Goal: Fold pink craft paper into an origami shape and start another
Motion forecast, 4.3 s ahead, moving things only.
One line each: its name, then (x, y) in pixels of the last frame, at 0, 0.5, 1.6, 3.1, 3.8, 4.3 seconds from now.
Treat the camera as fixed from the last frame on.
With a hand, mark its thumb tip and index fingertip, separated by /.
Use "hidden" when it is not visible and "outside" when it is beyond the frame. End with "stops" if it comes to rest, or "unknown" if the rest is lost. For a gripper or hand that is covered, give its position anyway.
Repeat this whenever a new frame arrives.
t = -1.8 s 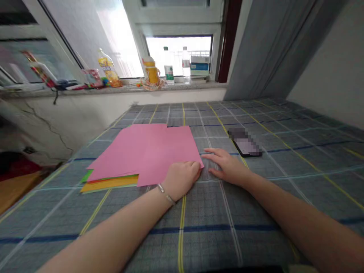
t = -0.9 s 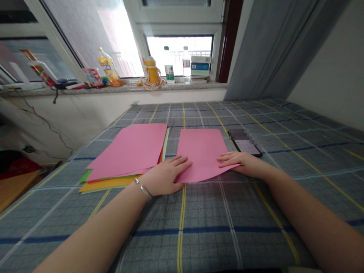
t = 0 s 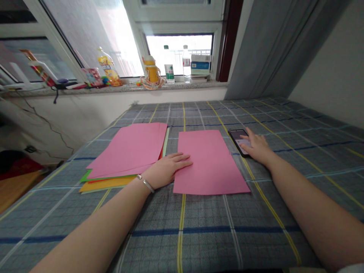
left hand: (181, 171)/(194, 164) (179, 169)/(193, 164) (185, 158)/(182, 164) (182, 151)/(171, 137) (181, 148)/(183, 146) (182, 148)/(182, 148)
right hand: (240, 143)/(243, 127) (236, 166)/(218, 160) (225, 160)/(227, 166) (220, 156)/(230, 137) (222, 150)/(222, 143) (224, 146)/(223, 147)

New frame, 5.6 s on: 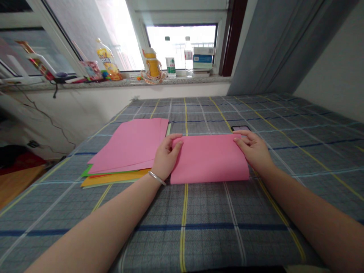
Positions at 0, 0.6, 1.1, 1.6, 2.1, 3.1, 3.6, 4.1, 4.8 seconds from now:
left hand: (181, 142)/(181, 136) (186, 144)/(186, 143) (187, 143)/(187, 143) (187, 141)/(189, 142) (197, 148)/(199, 146) (201, 155)/(200, 144) (206, 171)/(204, 145) (206, 175)/(204, 145) (190, 178)/(194, 149)
right hand: (233, 139)/(232, 136) (227, 143)/(225, 142) (225, 141)/(223, 143) (225, 141)/(224, 144) (225, 142)/(224, 144) (206, 167)/(206, 143) (207, 172)/(205, 143) (211, 176)/(207, 144) (229, 177)/(220, 146)

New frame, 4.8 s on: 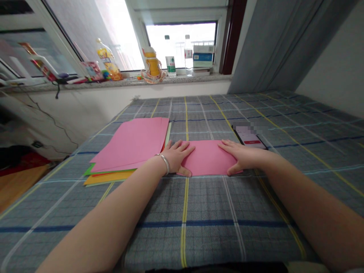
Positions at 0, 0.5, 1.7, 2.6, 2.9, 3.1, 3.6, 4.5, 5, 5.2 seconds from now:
pink craft paper sheet: (208, 157) (208, 157) (206, 151) (204, 147) (202, 145) (200, 143) (198, 143) (200, 145) (204, 145) (206, 143)
left hand: (190, 176)/(194, 148) (182, 176)/(188, 148) (209, 171)/(209, 164) (207, 162)/(206, 161) (205, 159)/(202, 159) (203, 155)/(201, 156) (199, 155)/(199, 155) (205, 158)/(202, 158) (199, 154)/(197, 155) (193, 150)/(191, 152)
right hand: (229, 175)/(220, 144) (238, 176)/(225, 148) (215, 170)/(209, 161) (213, 159)/(213, 161) (217, 157)/(216, 159) (224, 152)/(222, 154) (229, 143)/(230, 141) (213, 157)/(215, 159) (219, 156)/(220, 158) (222, 154)/(222, 156)

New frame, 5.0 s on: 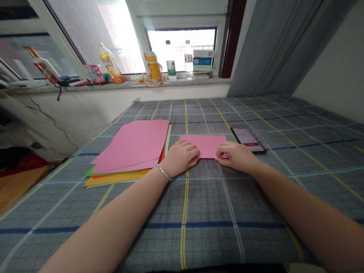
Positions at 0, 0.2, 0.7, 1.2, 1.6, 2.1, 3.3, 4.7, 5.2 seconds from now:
pink craft paper sheet: (204, 147) (206, 146) (208, 145) (208, 148) (208, 150) (208, 151) (202, 145) (211, 152) (210, 150)
left hand: (199, 156)/(197, 157) (193, 152)/(191, 153) (183, 148)/(182, 150) (179, 151)/(179, 153) (179, 162)/(177, 164) (193, 165)/(196, 154) (189, 144)/(193, 141) (200, 156)/(206, 160) (204, 150)/(211, 141)
right hand: (219, 158)/(220, 160) (221, 156)/(222, 158) (224, 157)/(224, 159) (224, 161)/(224, 161) (226, 162)/(226, 165) (230, 165)/(215, 159) (225, 150)/(221, 147) (220, 146)/(219, 150) (216, 149)/(216, 151)

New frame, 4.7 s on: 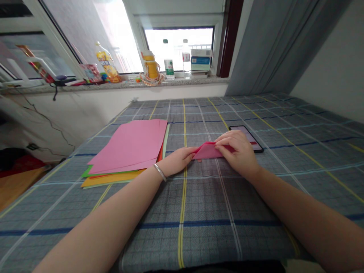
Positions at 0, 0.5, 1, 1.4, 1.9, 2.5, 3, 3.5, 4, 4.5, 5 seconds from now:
pink craft paper sheet: (208, 151) (207, 149) (208, 153) (208, 148) (208, 149) (208, 151) (208, 153) (208, 156) (209, 162) stops
left hand: (197, 156)/(204, 159) (201, 150)/(208, 140) (201, 148)/(204, 153) (188, 136)/(192, 145) (196, 142)/(198, 142) (194, 140)/(198, 143) (192, 142)/(193, 137) (196, 146)/(194, 141) (194, 152)/(194, 152) (192, 154)/(195, 155) (196, 153)/(202, 155)
right hand: (216, 145)/(216, 149) (213, 148)/(213, 150) (211, 148)/(214, 148) (218, 143)/(223, 133) (221, 137)/(226, 140) (219, 139)/(226, 139) (216, 143)/(217, 138) (217, 143)/(216, 140) (215, 150)/(215, 151) stops

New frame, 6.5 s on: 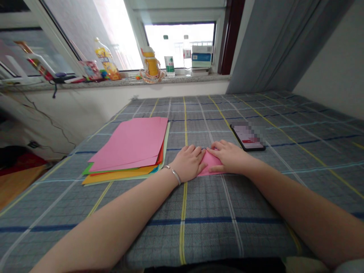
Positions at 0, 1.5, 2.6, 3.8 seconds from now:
pink craft paper sheet: (209, 162) (209, 162) (211, 163) (208, 149)
left hand: (208, 165)/(205, 152) (191, 177)/(193, 154) (210, 179)/(210, 162) (201, 154)/(199, 152)
right hand: (208, 171)/(208, 152) (228, 175)/(220, 151) (215, 177)/(207, 160) (218, 152)/(217, 155)

